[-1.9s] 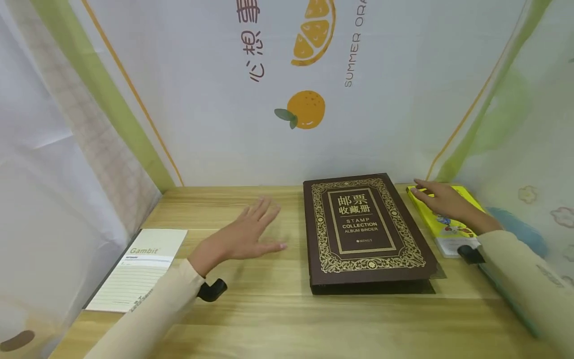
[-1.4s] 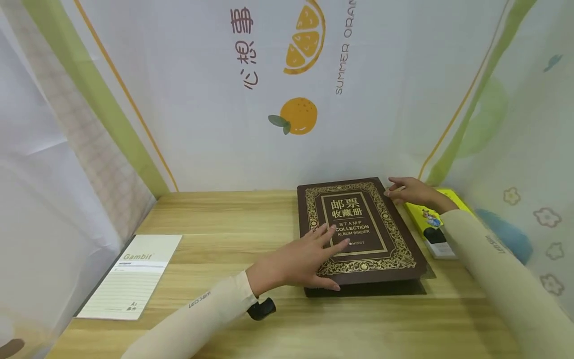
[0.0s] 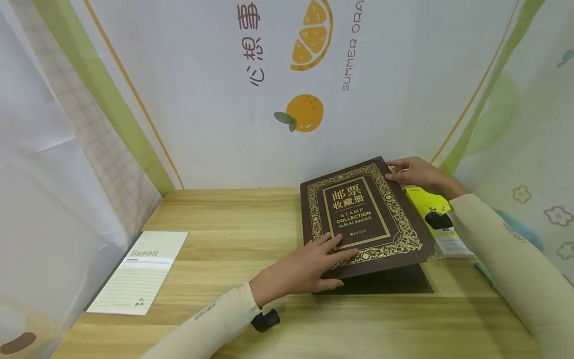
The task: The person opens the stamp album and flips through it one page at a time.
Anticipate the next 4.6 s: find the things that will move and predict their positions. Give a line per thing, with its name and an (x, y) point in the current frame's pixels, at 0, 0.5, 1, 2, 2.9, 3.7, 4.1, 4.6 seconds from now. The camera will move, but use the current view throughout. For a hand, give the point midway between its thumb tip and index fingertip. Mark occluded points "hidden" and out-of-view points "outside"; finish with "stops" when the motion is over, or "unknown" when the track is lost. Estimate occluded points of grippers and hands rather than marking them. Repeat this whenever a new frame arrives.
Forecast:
brown stamp album cover: (358, 214) (354, 208) (347, 203) (329, 193) (310, 190) (292, 185) (289, 177) (285, 181)
left hand: (351, 269) (348, 265) (341, 263) (323, 252) (308, 248) (299, 242) (280, 182) (292, 177)
right hand: (386, 169) (381, 159) (373, 150) (340, 130) (305, 128) (287, 135) (279, 130) (280, 134)

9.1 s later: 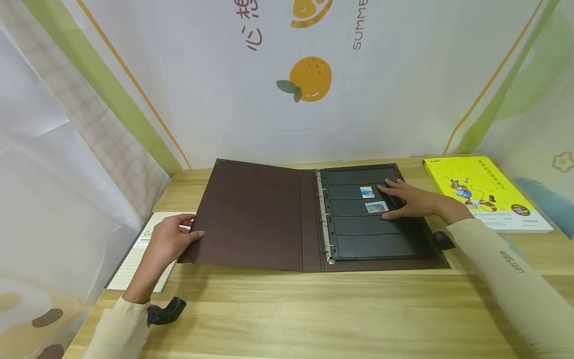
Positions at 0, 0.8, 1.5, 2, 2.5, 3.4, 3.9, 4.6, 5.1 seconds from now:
black album page with two light blue stamps: (373, 211) (373, 211) (373, 211) (373, 211) (373, 211) (375, 211) (375, 207) (372, 196) (355, 184)
left hand: (197, 226) (204, 240) (206, 243) (235, 231) (293, 249) unknown

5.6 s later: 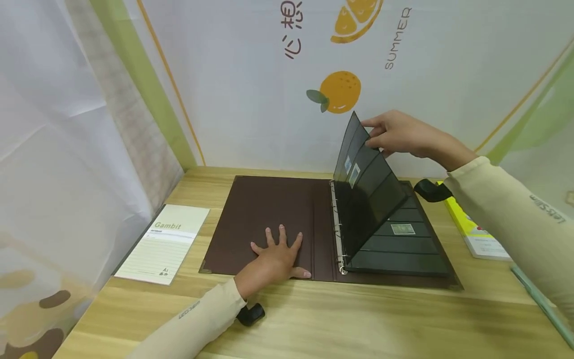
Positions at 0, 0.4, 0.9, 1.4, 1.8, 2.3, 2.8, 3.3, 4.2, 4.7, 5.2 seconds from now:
black album page with two light blue stamps: (361, 187) (351, 187) (340, 188) (331, 176) (328, 180) (308, 204) (292, 221) stops
black album page with blue and green stamps: (399, 237) (399, 237) (399, 237) (399, 237) (399, 237) (399, 237) (399, 237) (399, 237) (399, 237) (399, 237) (391, 215)
right hand: (364, 133) (352, 135) (339, 144) (326, 148) (323, 142) (379, 172) (399, 210) (397, 215) (410, 215) (406, 215) (399, 209)

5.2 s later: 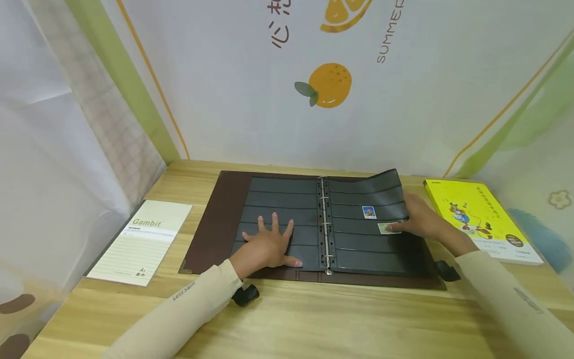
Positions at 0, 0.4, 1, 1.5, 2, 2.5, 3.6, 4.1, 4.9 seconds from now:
black album page with blue and green stamps: (376, 222) (377, 218) (375, 200) (364, 192) (350, 190) (338, 190) (318, 176) (301, 196) (284, 212)
right hand: (387, 208) (400, 184) (400, 158) (376, 139) (352, 132) (331, 135) (326, 131) (377, 200) unknown

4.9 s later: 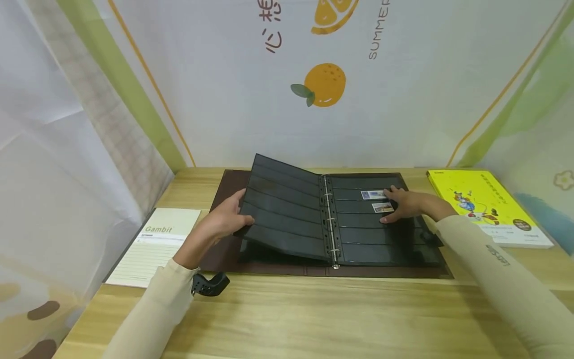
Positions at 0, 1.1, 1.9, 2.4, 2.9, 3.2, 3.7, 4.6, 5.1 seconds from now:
black album page with wide white-edged stamps: (378, 218) (378, 218) (378, 218) (378, 218) (378, 216) (378, 216) (380, 215) (371, 190) (359, 184)
left hand: (248, 203) (252, 235) (304, 234) stops

